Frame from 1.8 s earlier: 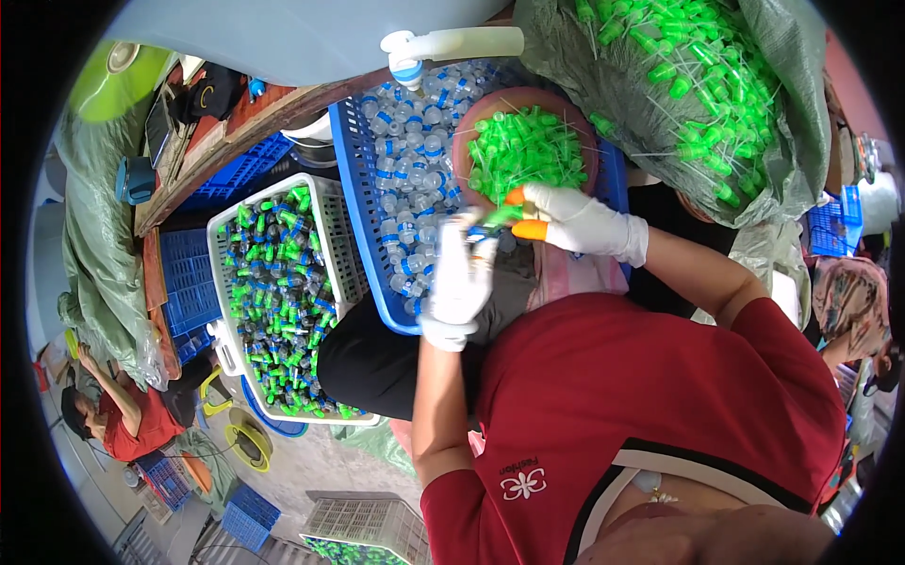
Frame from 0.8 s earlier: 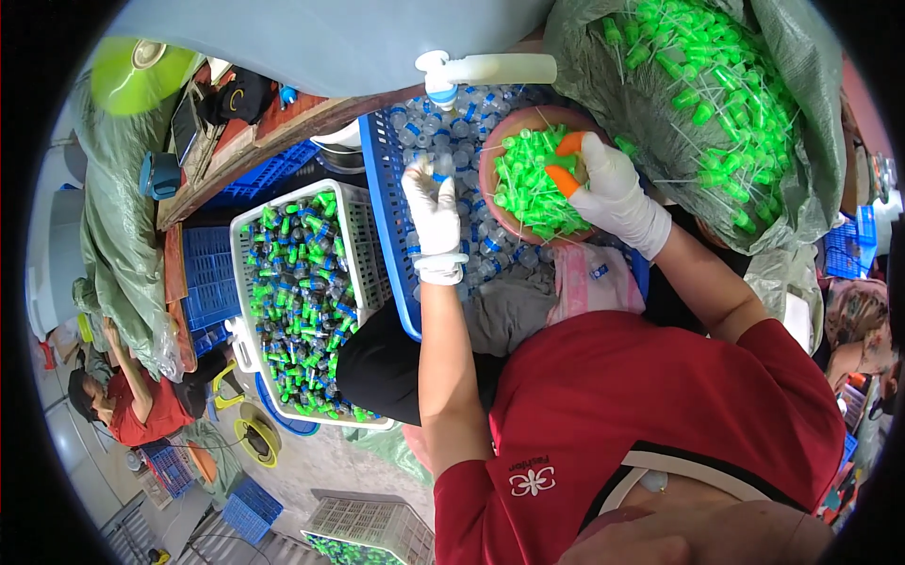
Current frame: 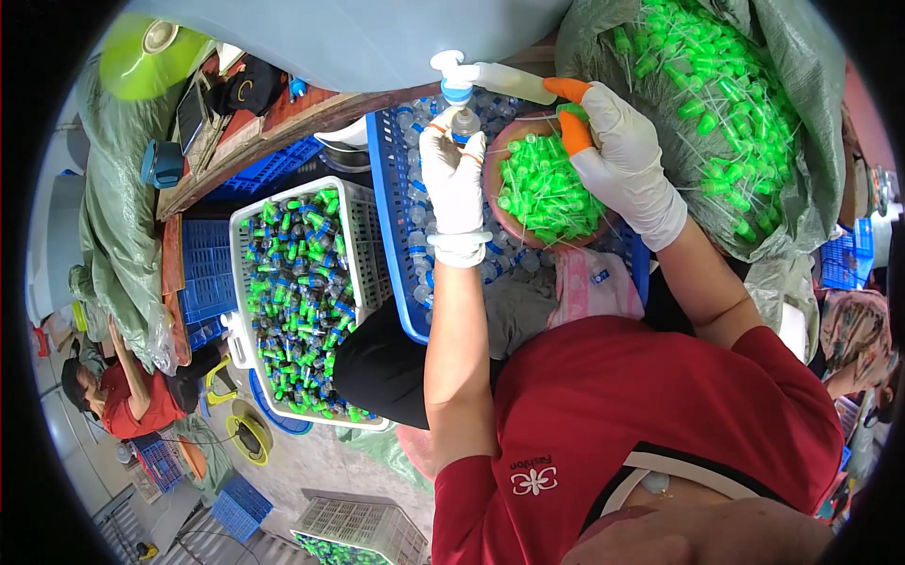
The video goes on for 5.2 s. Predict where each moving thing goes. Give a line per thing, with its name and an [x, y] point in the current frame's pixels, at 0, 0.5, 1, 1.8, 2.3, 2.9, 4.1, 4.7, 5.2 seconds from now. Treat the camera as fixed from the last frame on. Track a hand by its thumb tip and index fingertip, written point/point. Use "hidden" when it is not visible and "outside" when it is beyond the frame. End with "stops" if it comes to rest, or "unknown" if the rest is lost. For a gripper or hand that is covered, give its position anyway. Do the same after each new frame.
small clear bottle with blue label: [464, 127] [466, 126] [500, 167] [541, 211] [532, 220] [545, 222] [546, 232] [418, 249] hidden
green cap with wand: [571, 113] [572, 114] [554, 149] [565, 193] [555, 209] [565, 210] [569, 220] [442, 242] hidden
left hand: [480, 136]/[457, 112] [479, 138]/[456, 113] [517, 178]/[500, 150] [551, 216]/[543, 189] [545, 230]/[537, 203] [559, 230]/[552, 204] [554, 241]/[546, 216] [440, 264]/[427, 244] [449, 221]/[440, 204]
right hand: [574, 116]/[558, 89] [573, 117]/[557, 90] [554, 158]/[549, 126] [558, 201]/[556, 187] [559, 221]/[548, 202] [562, 223]/[567, 206] [562, 235]/[567, 218] [553, 234]/[548, 214] [530, 212]/[523, 187]

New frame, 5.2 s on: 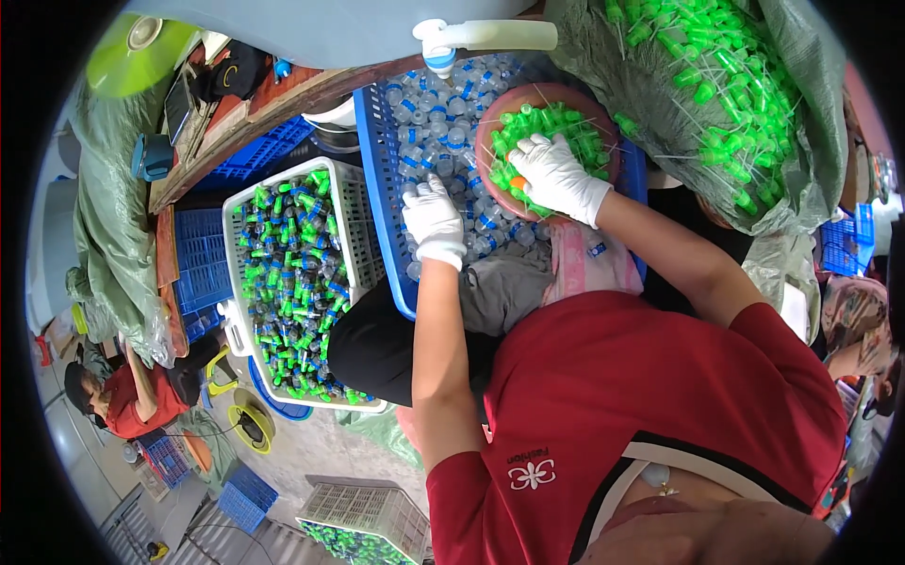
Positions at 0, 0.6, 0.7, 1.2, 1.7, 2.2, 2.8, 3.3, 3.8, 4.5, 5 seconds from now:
small clear bottle with blue label: hidden [421, 176] [432, 180] [433, 191] [458, 138] [455, 98] [455, 97] [455, 103] [509, 154] [538, 177] [515, 205]
green cap with wand: hidden hidden hidden hidden [565, 158] [567, 65] [561, 76] [566, 75] [531, 136] [560, 159] [541, 194]
left hand: [442, 196]/[433, 179] [428, 184]/[420, 169] [440, 188]/[429, 172] [446, 202]/[430, 180] [472, 155]/[453, 125] [469, 113]/[444, 83] [473, 112]/[447, 85] [471, 115]/[444, 91] [524, 173]/[510, 139] [534, 188]/[532, 158] [518, 215]/[507, 186]
right hand: [525, 185]/[517, 160] [538, 194]/[530, 168] [540, 200]/[529, 178] [583, 212]/[581, 195] [565, 171]/[562, 155] [559, 78]/[550, 41] [561, 81]/[547, 55] [561, 83]/[550, 51] [536, 141]/[529, 123] [568, 165]/[556, 149] [561, 196]/[548, 186]

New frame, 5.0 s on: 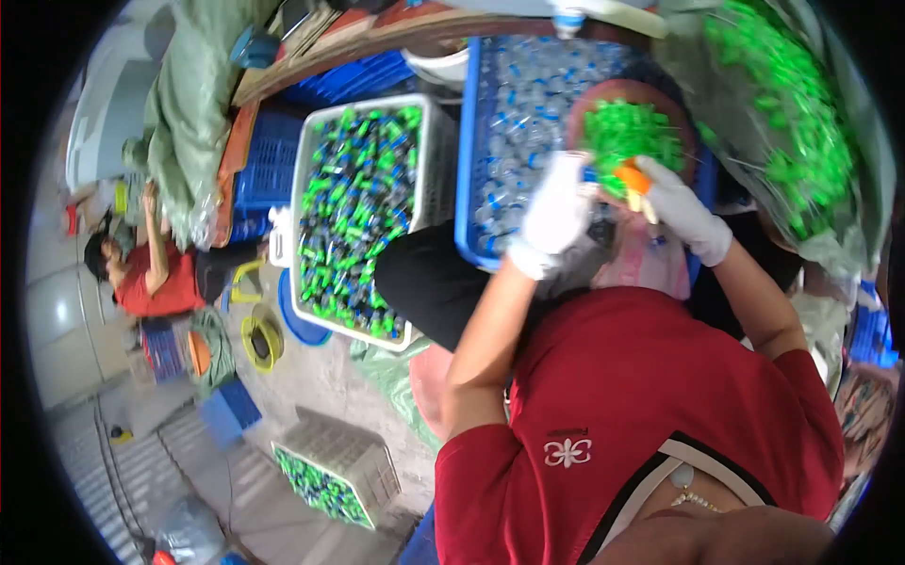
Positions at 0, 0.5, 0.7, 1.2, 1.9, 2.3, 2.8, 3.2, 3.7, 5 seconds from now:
white tap lever: [622, 16] [622, 16] [622, 16] [622, 16] [622, 16] [622, 16] [622, 16] [607, 16] [602, 25] [614, 19]
small clear bottle with blue label: hidden hidden hidden hidden hidden hidden [538, 87] [555, 64] [555, 70] [613, 147]
green cap with wand: hidden hidden hidden hidden hidden hidden [629, 126] [655, 65] [649, 67] [631, 132]
left hand: [589, 185]/[586, 155] [528, 229]/[519, 205] [577, 242]/[577, 223] [570, 248]/[573, 232] [535, 167]/[535, 154] [527, 172]/[529, 162] [546, 96]/[541, 82] [567, 71]/[548, 47] [565, 83]/[548, 56] [613, 159]/[614, 127]
right hand: [630, 182]/[620, 172] [657, 181]/[670, 157] [671, 157]/[684, 135] [605, 194]/[602, 171] [635, 158]/[624, 150] [634, 158]/[628, 149] [624, 131]/[624, 110] [642, 80]/[641, 51] [649, 71]/[635, 42] [626, 140]/[622, 131]

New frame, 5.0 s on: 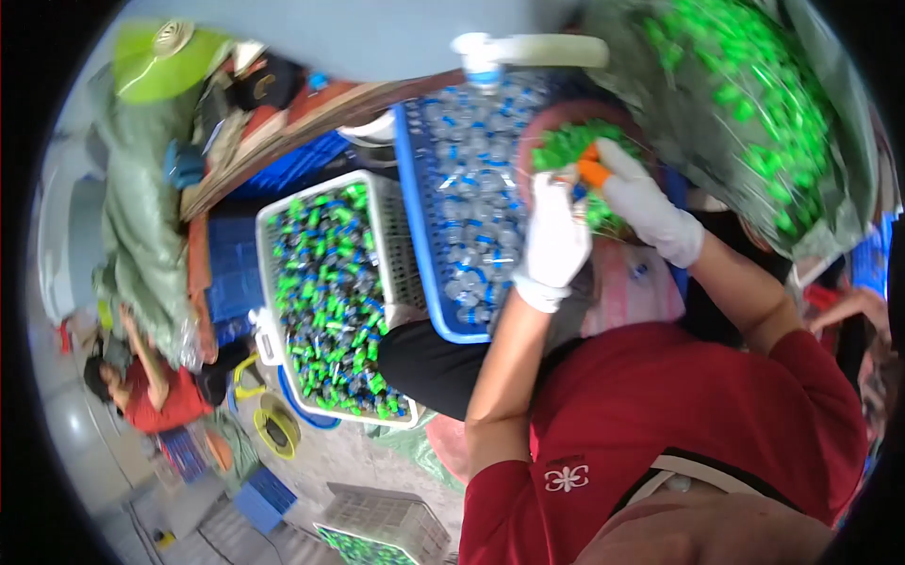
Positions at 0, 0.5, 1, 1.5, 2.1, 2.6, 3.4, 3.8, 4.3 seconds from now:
white tap lever: [552, 49] [552, 49] [552, 49] [552, 49] [552, 49] [539, 68] [545, 55] stops
small clear bottle with blue label: [575, 188] [547, 255] [372, 273] hidden hidden hidden hidden hidden hidden
green cap with wand: [591, 164] [572, 243] hidden hidden hidden hidden hidden hidden hidden
small clear bottle with blue label: hidden hidden hidden hidden [482, 122] [489, 118] [489, 129] [532, 206] [539, 225]
green cap with wand: hidden hidden hidden hidden [599, 118] [598, 96] [611, 100] [587, 160] [566, 208]
left hand: [578, 200]/[571, 166] [558, 263]/[554, 240] [402, 264]/[384, 253] [533, 242]/[527, 219] [502, 128]/[480, 102] [509, 131]/[479, 105] [506, 141]/[477, 114] [558, 217]/[545, 184] [556, 230]/[538, 202]
right hand: [587, 174]/[582, 165] [575, 252]/[574, 243] [630, 210]/[633, 197] [623, 208]/[619, 190] [583, 129]/[582, 100] [593, 103]/[577, 68] [592, 116]/[584, 72] [549, 209]/[549, 182] [566, 228]/[565, 199]

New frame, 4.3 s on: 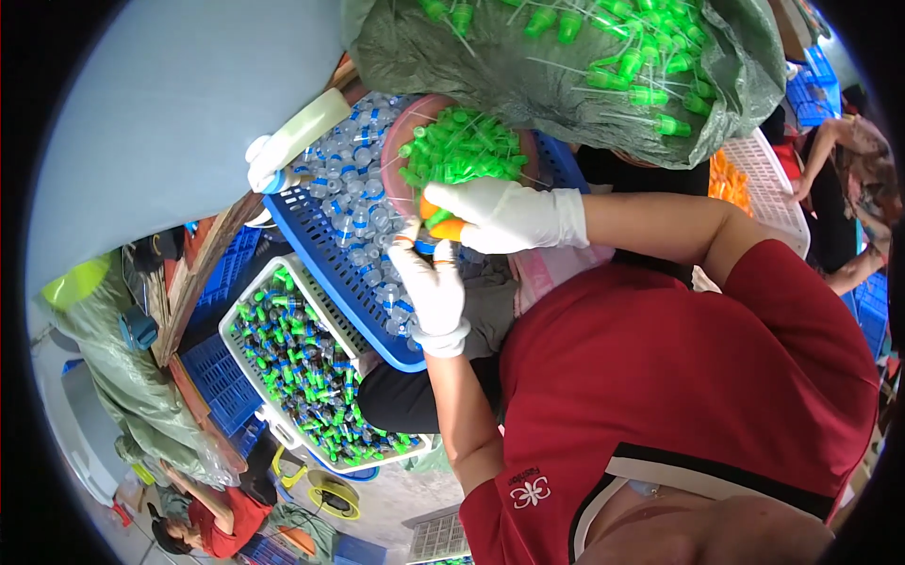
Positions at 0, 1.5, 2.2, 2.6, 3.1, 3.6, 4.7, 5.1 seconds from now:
small clear bottle with blue label: [426, 243] [470, 248] [401, 300] hidden hidden hidden hidden hidden
green cap with wand: [440, 218] [478, 237] [415, 280] hidden hidden hidden hidden hidden
small clear bottle with blue label: hidden hidden hidden hidden [343, 211] [330, 173] [335, 180] [396, 214]
green cap with wand: hidden hidden hidden hidden [431, 155] [382, 114] [384, 121] [420, 163]
left hand: [443, 240]/[416, 221] [485, 256]/[465, 235] [422, 300]/[400, 291] [412, 275]/[396, 255] [362, 218]/[336, 202] [352, 180]/[315, 166] [358, 183]/[323, 172] [418, 223]/[395, 194]
right hand: [448, 236]/[435, 210] [490, 241]/[480, 228] [477, 250]/[460, 234] [442, 209]/[425, 196] [435, 164]/[417, 139] [380, 124]/[330, 97] [388, 137]/[345, 114] [417, 205]/[398, 186]

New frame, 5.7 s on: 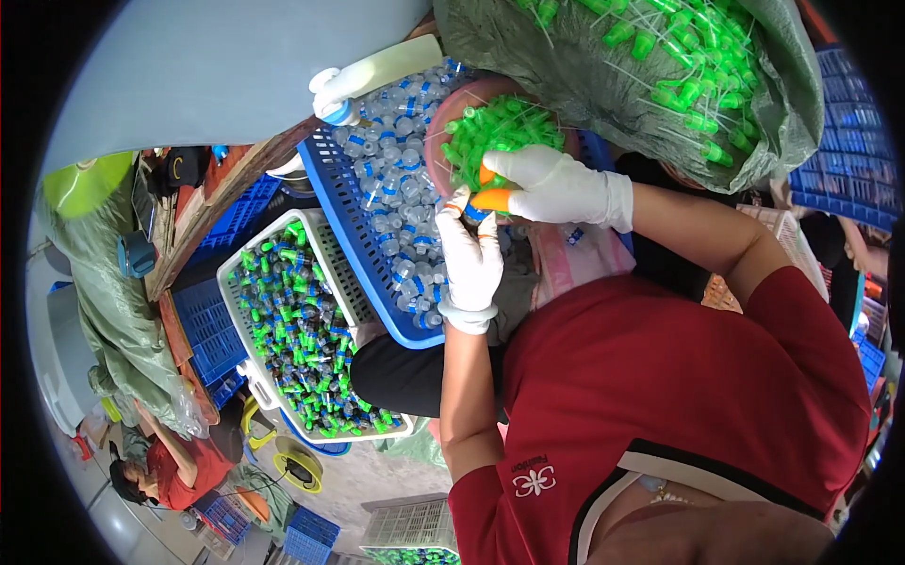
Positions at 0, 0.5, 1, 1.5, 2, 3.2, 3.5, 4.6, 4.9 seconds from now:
small clear bottle with blue label: [477, 209] [482, 224] [486, 254] hidden hidden hidden hidden hidden hidden
green cap with wand: [498, 184] [499, 206] [502, 243] hidden hidden hidden hidden hidden hidden
green cap with wand: hidden hidden hidden hidden hidden [525, 181] [500, 177] [466, 81] [463, 82]
left hand: [493, 216]/[467, 191] [499, 232]/[479, 208] [496, 262]/[484, 232] [340, 289]/[307, 290] [401, 278]/[379, 264] [417, 245]/[404, 223] [377, 189]/[364, 186] [402, 135]/[370, 117] [403, 136]/[371, 118]
right hand: [501, 201]/[490, 178] [505, 222]/[498, 195] [519, 249]/[505, 233] [497, 213]/[492, 200] [468, 197]/[464, 178] [530, 196]/[520, 179] [508, 180]/[492, 169] [460, 97]/[441, 69] [462, 95]/[442, 70]

